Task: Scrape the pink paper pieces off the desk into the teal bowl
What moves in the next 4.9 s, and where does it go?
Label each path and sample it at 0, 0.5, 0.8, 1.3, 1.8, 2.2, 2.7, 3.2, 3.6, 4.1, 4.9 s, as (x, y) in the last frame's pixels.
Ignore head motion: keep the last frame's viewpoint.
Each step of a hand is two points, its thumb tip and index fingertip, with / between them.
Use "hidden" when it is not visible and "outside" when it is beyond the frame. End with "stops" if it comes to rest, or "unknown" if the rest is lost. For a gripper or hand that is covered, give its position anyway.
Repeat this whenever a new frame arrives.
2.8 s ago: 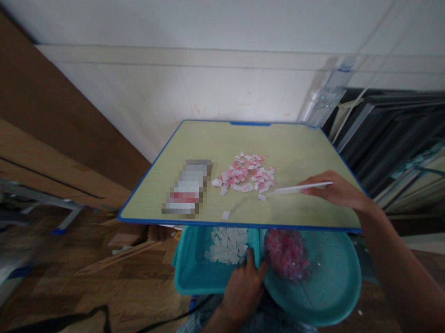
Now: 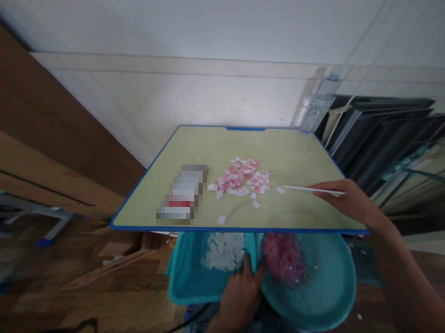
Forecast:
white plastic scraper card: (313, 191) (315, 193) (326, 210) (280, 195) (256, 201) (274, 197) (264, 198) (265, 201) (287, 196) (281, 198) (271, 195)
pale pink paper piece: (281, 190) (280, 193) (286, 218) hidden hidden hidden hidden hidden hidden hidden hidden
right hand: (313, 195)/(305, 196) (319, 196)/(313, 198) (329, 212)/(327, 217) (281, 199)/(277, 202) (266, 202)/(260, 208) (280, 202)/(282, 209) (270, 200)/(271, 206) (271, 204)/(270, 210) (291, 202)/(305, 206) (286, 205)/(287, 204) (277, 199)/(281, 203)

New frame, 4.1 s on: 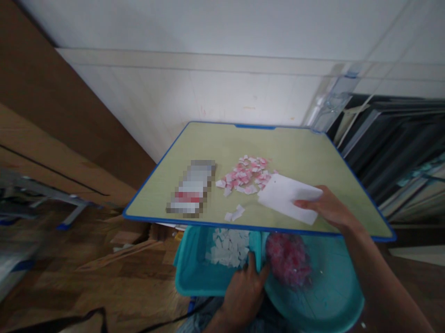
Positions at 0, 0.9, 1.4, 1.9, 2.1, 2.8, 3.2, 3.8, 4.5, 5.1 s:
white plastic scraper card: (289, 198) (279, 194) (296, 213) (308, 200) (312, 196) (316, 210) (259, 198) (245, 210) (278, 185) (294, 191)
white paper piece: (228, 216) (228, 216) (228, 216) (228, 216) (228, 216) (228, 216) (228, 216) (222, 228) hidden hidden
right hand: (294, 205)/(294, 204) (285, 199)/(289, 203) (309, 208)/(294, 210) unknown

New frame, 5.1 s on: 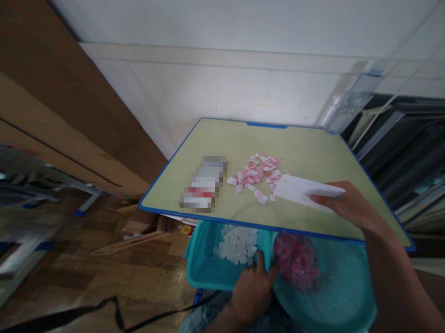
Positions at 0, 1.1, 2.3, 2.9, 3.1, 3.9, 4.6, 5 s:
white plastic scraper card: (307, 192) (310, 196) (307, 202) (314, 203) (316, 204) (318, 192) (307, 191) (299, 196)
right hand: (309, 198)/(318, 205) (313, 202)/(324, 211) (313, 207)/(319, 215) (317, 208)/(334, 217) (320, 210)/(335, 219) (321, 197)/(326, 204) (310, 197)/(319, 207) (305, 199)/(311, 210)

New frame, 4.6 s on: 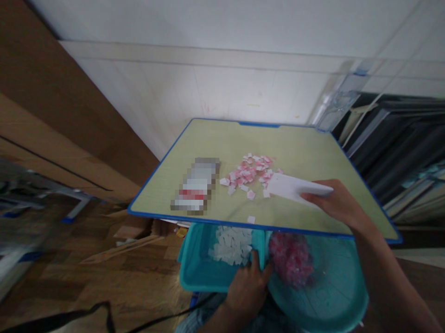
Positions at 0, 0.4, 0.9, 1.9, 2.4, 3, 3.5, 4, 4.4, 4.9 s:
white plastic scraper card: (298, 190) (291, 195) (261, 194) (272, 197) (270, 197) (290, 192) (295, 195) (288, 192) (288, 202) (298, 207)
right hand: (302, 195)/(310, 204) (296, 198)/(303, 208) (269, 199)/(272, 207) (275, 204)/(277, 208) (274, 204)/(276, 206) (293, 197)/(285, 192) (296, 198)/(287, 196) (292, 195)/(282, 193) (293, 203)/(281, 203) (303, 209)/(289, 210)

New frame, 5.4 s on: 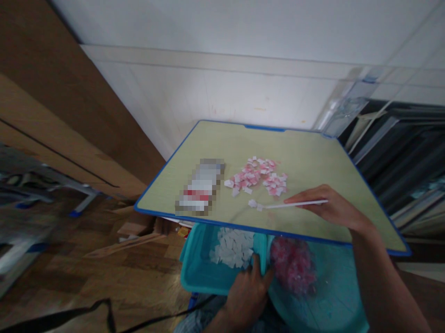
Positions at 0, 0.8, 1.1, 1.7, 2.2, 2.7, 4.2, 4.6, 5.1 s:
white plastic scraper card: (296, 204) (282, 208) (280, 211) (276, 201) (278, 200) (283, 200) (275, 215) (281, 212) (296, 208)
right hand: (298, 207)/(285, 205) (283, 209)/(270, 209) (282, 212)/(270, 212) (279, 205)/(270, 204) (282, 202)/(273, 202) (285, 206)/(282, 210) (277, 222)/(277, 229) (280, 216)/(272, 216) (297, 211)/(289, 209)

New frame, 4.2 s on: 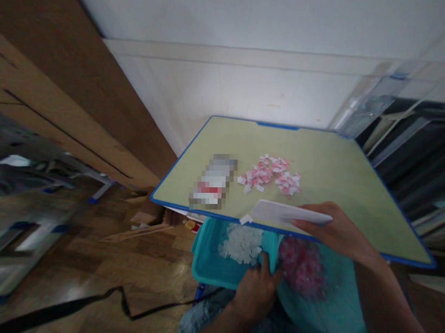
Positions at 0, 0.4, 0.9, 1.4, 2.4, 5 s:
white plastic scraper card: (289, 214) (296, 211) (310, 208) (278, 206) (331, 199) (339, 222)
right hand: (291, 221)/(290, 228) (295, 215)/(285, 214) (311, 211)/(302, 209) (284, 211)/(287, 212) (334, 206)/(334, 211) (350, 231)/(354, 233)

